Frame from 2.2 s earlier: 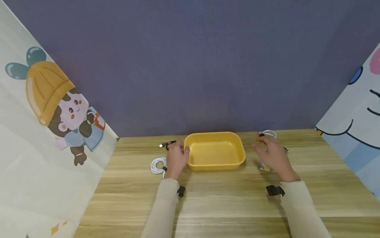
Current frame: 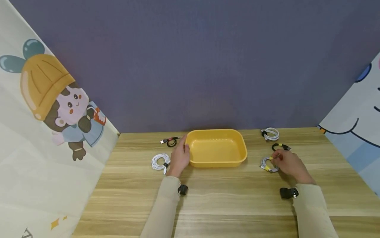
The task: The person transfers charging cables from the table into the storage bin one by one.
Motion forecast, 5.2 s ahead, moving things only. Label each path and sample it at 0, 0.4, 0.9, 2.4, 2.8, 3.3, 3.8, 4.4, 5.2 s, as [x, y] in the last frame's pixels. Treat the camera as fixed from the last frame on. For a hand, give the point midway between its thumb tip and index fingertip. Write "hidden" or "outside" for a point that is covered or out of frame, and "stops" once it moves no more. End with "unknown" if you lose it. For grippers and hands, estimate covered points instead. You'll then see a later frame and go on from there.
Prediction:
coiled gray cable with yellow ties: [269, 165] [268, 163] [266, 161] [263, 148] [262, 143] [261, 153] [260, 152] [258, 144] [254, 151]
right hand: [275, 160] [274, 159] [273, 157] [272, 145] [271, 140] [272, 151] [270, 150] [268, 141] [265, 149]

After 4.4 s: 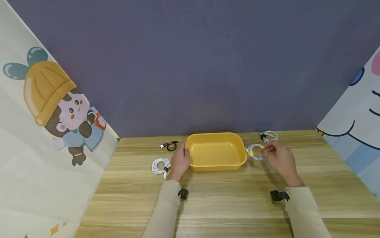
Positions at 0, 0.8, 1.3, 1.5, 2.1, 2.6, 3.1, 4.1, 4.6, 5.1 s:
coiled gray cable with yellow ties: [256, 152] [252, 159] [248, 159] [248, 159] [247, 151] [242, 154] [240, 154] [236, 150] [233, 151] [230, 153]
right hand: [267, 150] [263, 157] [259, 158] [259, 157] [258, 149] [254, 152] [251, 151] [246, 145] [240, 146] [236, 148]

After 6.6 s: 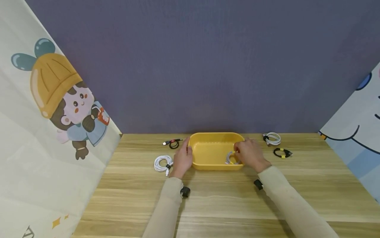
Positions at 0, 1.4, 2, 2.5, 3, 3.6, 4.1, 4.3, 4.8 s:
coiled gray cable with yellow ties: [233, 158] [231, 169] stops
right hand: [238, 153] [236, 168] [239, 166] [239, 166] [238, 166] [235, 161] [244, 156] [249, 155] [260, 150]

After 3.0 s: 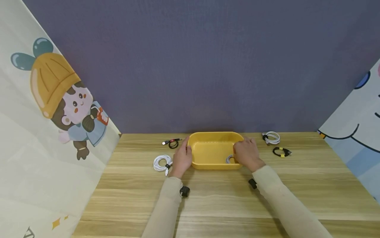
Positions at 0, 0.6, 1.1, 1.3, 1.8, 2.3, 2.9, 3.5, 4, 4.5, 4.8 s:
right hand: [239, 156] [236, 151] [244, 145] [249, 144] [259, 139] [263, 136] [267, 138] stops

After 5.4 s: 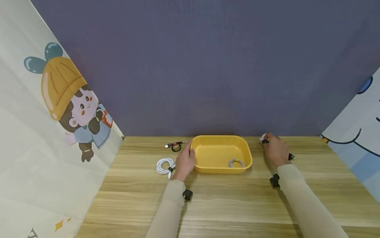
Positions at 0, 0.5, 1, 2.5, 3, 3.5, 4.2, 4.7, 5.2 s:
small white cable coil with black tie: [268, 139] [268, 138] [266, 137] [258, 136] [252, 144] [249, 133] [242, 143] [239, 143] [237, 143]
right hand: [268, 141] [267, 140] [266, 139] [257, 139] [252, 147] [248, 138] [242, 148] [239, 147] [237, 148]

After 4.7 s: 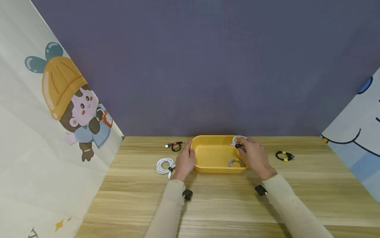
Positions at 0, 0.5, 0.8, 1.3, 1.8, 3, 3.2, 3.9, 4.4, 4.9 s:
small white cable coil with black tie: [240, 141] [238, 142] [237, 143] [236, 145] [234, 151] [233, 153] [232, 153] [232, 156] stops
right hand: [239, 146] [238, 147] [237, 148] [236, 149] [232, 155] [232, 157] [231, 156] [230, 161] stops

